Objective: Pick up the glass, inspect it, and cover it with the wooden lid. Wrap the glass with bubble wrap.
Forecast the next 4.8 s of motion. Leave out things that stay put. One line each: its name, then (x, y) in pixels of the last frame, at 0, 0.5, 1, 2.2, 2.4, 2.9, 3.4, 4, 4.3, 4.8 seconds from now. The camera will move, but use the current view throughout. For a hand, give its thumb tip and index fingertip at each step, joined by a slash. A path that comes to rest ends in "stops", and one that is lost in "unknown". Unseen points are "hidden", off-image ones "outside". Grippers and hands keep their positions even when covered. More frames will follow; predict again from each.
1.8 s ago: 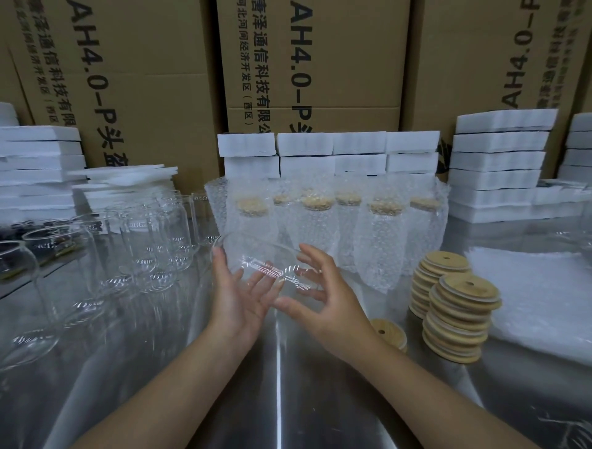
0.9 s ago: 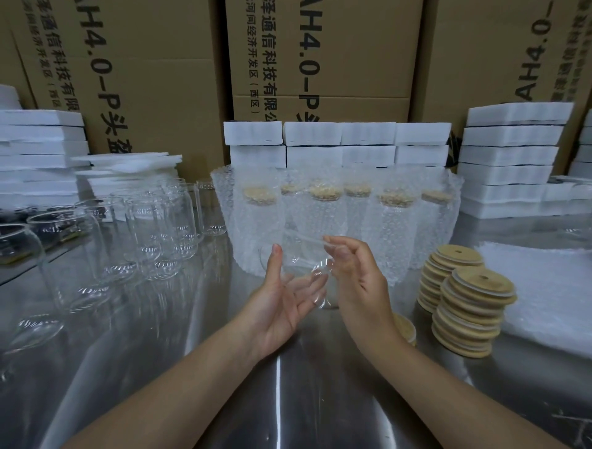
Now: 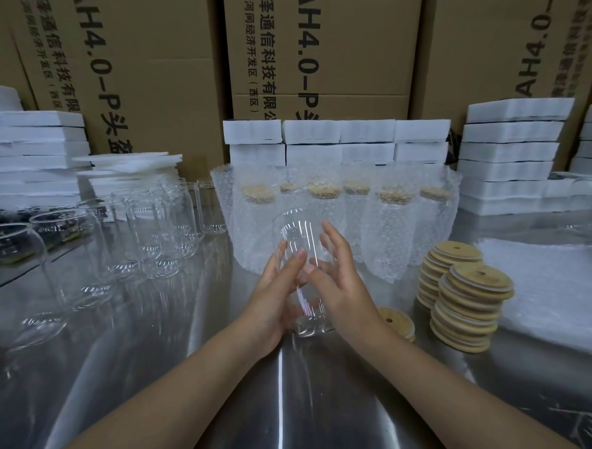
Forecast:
clear glass tumbler: (305, 273) (323, 277) (340, 269) (338, 261) (334, 260) (307, 256) (276, 250) (310, 260) (321, 266) (333, 273)
round wooden lid: (394, 322) (394, 322) (394, 322) (394, 322) (394, 322) (394, 322) (388, 330) (363, 215) (361, 208) (350, 222)
left hand: (310, 256)/(297, 233) (303, 255)/(311, 241) (347, 291)/(319, 235) (301, 253)/(341, 265) (296, 256)/(329, 265) (319, 269)/(304, 251) (297, 257)/(266, 248) (330, 283)/(290, 241) (342, 299)/(308, 243) (344, 306)/(315, 246)
right hand: (300, 263)/(319, 220) (312, 254)/(335, 220) (334, 240)/(372, 214) (330, 242)/(367, 214) (317, 254)/(365, 212) (335, 231)/(330, 232) (339, 328)/(361, 295) (351, 216)/(383, 201) (370, 208)/(391, 206) (363, 211)/(362, 211)

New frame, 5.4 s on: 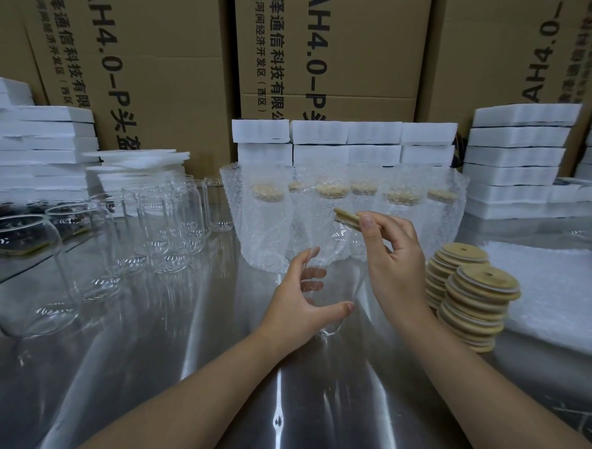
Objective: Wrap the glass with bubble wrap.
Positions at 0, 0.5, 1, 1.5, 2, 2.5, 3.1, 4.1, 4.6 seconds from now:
clear glass tumbler: (339, 274) (339, 275) (334, 266) (310, 252) (311, 250) (281, 233) (273, 233) (309, 250) (334, 257)
round wooden lid: (359, 222) (355, 224) (353, 208) (310, 192) (309, 188) (268, 176) (248, 175) (303, 195) (353, 211)
bubble wrap bag: (547, 287) (547, 287) (547, 287) (547, 287) (552, 238) (394, 270) (373, 291) (366, 301) (367, 300)
left hand: (355, 307)/(323, 246) (358, 307)/(325, 246) (357, 297)/(321, 240) (328, 270)/(294, 234) (329, 268)/(292, 229) (307, 248)/(266, 218) (299, 241)/(265, 219) (333, 270)/(289, 227) (350, 294)/(312, 227)
right hand: (367, 219)/(357, 213) (363, 221)/(354, 216) (352, 206)/(345, 204) (521, 284)/(546, 269) (550, 189)/(544, 203) (336, 267)/(347, 280) (325, 304)/(334, 314) (339, 259)/(331, 268) (309, 270)/(345, 242)

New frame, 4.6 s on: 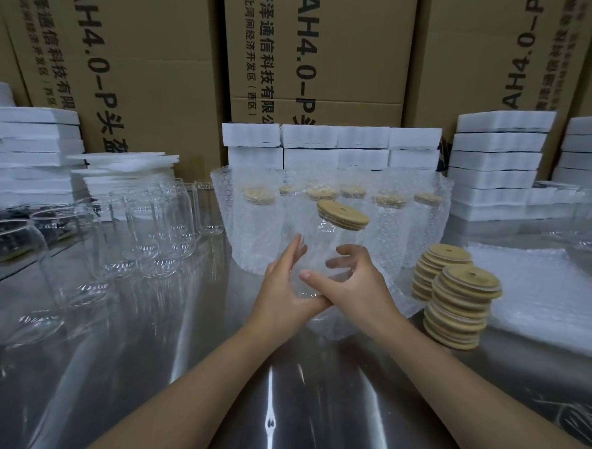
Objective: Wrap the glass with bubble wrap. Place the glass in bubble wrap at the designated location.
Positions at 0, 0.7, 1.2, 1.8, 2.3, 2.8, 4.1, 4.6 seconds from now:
clear glass tumbler: (325, 259) (347, 253) (347, 253) (291, 257) (325, 246) (330, 255) (345, 237) (346, 234)
round wooden lid: (342, 215) (373, 207) (373, 207) (269, 209) (333, 189) (337, 209) (347, 200) (347, 198)
bubble wrap bag: (356, 301) (323, 278) (322, 276) (309, 290) (325, 256) (329, 243) (345, 227) (346, 225)
left hand: (340, 295)/(303, 230) (286, 271)/(288, 252) (348, 306)/(295, 229) (310, 256)/(256, 218) (339, 292)/(281, 221) (347, 302)/(314, 245) (313, 284)/(278, 246) (251, 269)/(240, 255)
right hand: (300, 272)/(335, 244) (317, 251)/(356, 233) (318, 253)/(354, 233) (297, 292)/(317, 235) (298, 285)/(331, 234) (303, 278)/(336, 228) (323, 227)/(359, 196) (323, 252)/(340, 217)

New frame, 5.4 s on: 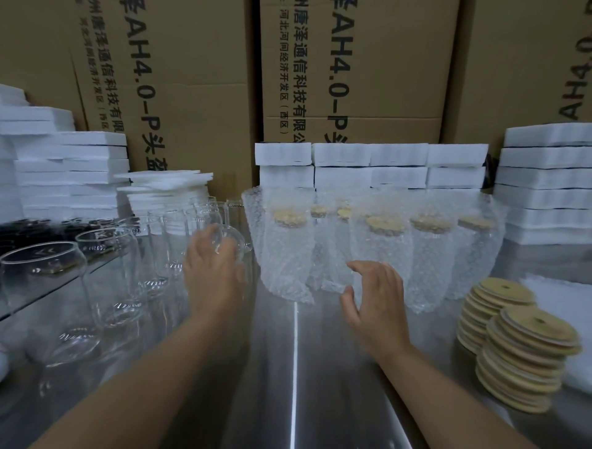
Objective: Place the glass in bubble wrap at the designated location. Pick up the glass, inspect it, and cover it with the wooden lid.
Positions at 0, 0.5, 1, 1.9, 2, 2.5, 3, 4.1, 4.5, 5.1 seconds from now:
clear glass tumbler: (222, 255) (333, 264) (349, 281) (336, 284) (337, 284) (338, 287) (333, 280) (325, 271) (322, 278) (328, 282)
left hand: (236, 268)/(233, 257) (355, 282)/(345, 277) (363, 343)/(342, 258) (332, 303)/(314, 253) (336, 303)/(317, 254) (353, 314)/(322, 259) (351, 306)/(325, 253) (348, 300)/(311, 247) (330, 273)/(289, 248) (294, 254)/(329, 270)
right hand: (349, 289)/(350, 265) (320, 303)/(342, 254) (341, 282)/(371, 242) (310, 295)/(336, 252) (310, 292)/(339, 254) (329, 259)/(336, 259) (357, 258)/(341, 252) (331, 274)/(339, 243) (350, 267)/(347, 246) (304, 301)/(337, 241)

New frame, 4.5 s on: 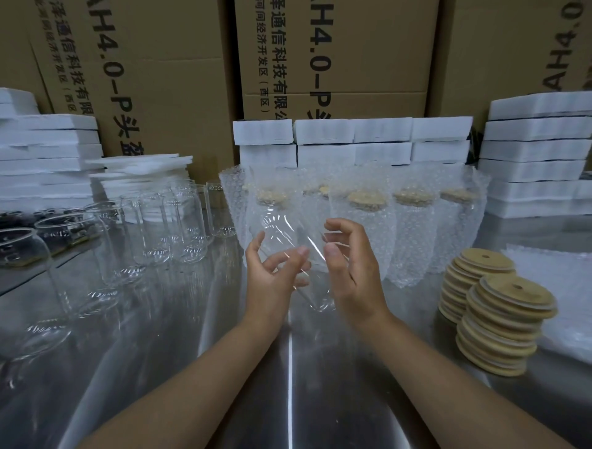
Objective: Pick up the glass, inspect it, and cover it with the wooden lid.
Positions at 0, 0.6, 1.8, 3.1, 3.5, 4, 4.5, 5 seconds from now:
clear glass tumbler: (298, 255) (305, 258) (315, 261) (302, 264) (301, 265) (320, 264) (325, 255) (325, 255)
left hand: (309, 250)/(268, 228) (272, 233)/(311, 248) (285, 240)/(327, 265) (278, 246)/(305, 247) (306, 241)/(299, 241) (296, 244)/(319, 252) (334, 256)/(310, 254) (300, 245)/(333, 260)
right hand: (327, 242)/(325, 222) (280, 279)/(314, 216) (307, 241)/(321, 229) (306, 244)/(304, 233) (301, 245)/(318, 217) (315, 232)/(340, 214) (323, 230)/(348, 209) (319, 234)/(348, 214)

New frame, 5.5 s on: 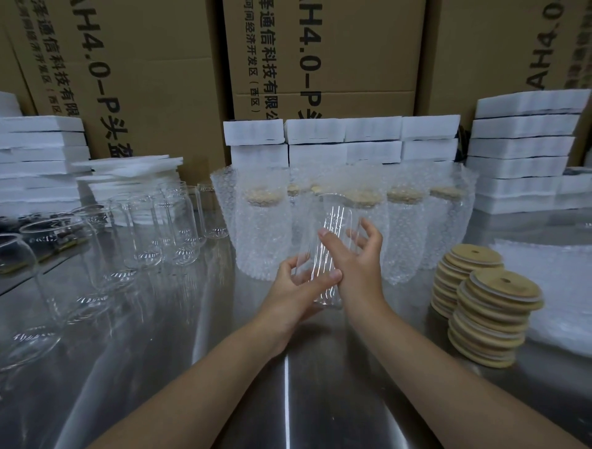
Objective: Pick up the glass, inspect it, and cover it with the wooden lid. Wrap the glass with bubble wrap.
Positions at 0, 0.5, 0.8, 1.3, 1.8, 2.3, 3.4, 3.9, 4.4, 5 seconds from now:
clear glass tumbler: (332, 250) (329, 247) (312, 263) (310, 264) (315, 270) (326, 271) (325, 277) stops
round wooden lid: (475, 255) (475, 255) (475, 255) (467, 256) (458, 231) (348, 202) (328, 218) stops
left hand: (341, 280)/(318, 253) (305, 259)/(329, 246) (333, 278)/(315, 258) (333, 277)/(300, 247) (340, 287)/(304, 247) (350, 300)/(318, 252) (347, 302)/(318, 254) stops
right hand: (322, 229)/(355, 213) (318, 220)/(347, 208) (304, 225)/(318, 206) (436, 254)/(456, 249) (428, 225)/(455, 208) (345, 200)/(360, 204) (328, 226)/(319, 210) (437, 189)/(426, 207) (531, 287)/(562, 289) (536, 294)/(553, 287)

